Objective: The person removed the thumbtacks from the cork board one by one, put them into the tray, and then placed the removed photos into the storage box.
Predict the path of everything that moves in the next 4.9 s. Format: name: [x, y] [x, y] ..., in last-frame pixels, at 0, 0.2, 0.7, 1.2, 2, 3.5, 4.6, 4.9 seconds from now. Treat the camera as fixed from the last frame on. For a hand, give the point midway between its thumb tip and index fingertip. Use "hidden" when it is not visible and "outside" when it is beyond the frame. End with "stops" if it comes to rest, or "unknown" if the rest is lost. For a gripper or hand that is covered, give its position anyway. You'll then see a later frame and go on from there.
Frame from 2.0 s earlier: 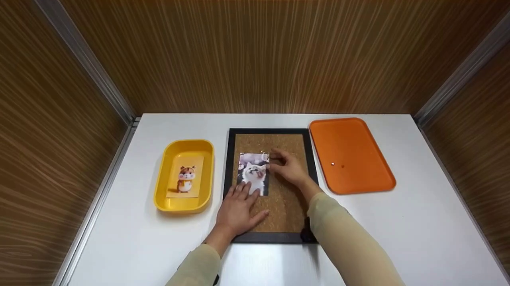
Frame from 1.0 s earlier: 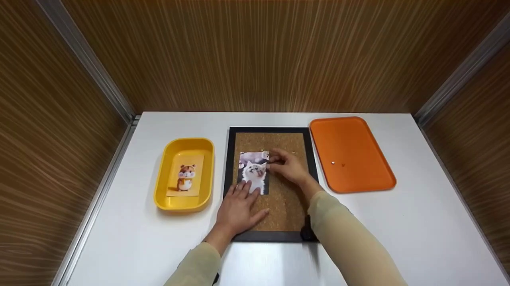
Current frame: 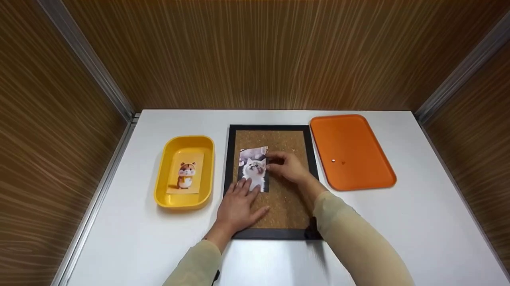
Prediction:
left hand: [268, 194] [268, 194] [268, 193] [268, 192] [268, 192] [263, 186] [223, 167] [206, 172]
right hand: [270, 159] [269, 159] [270, 164] [269, 171] [270, 172] [275, 166] stops

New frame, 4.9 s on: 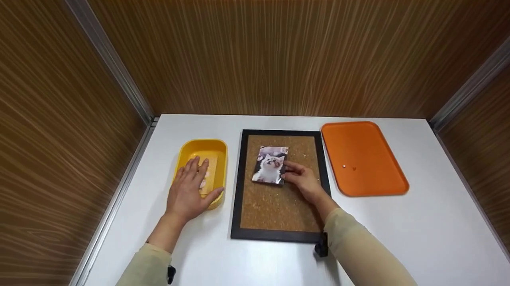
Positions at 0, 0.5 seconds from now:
left hand: [219, 172] [202, 182]

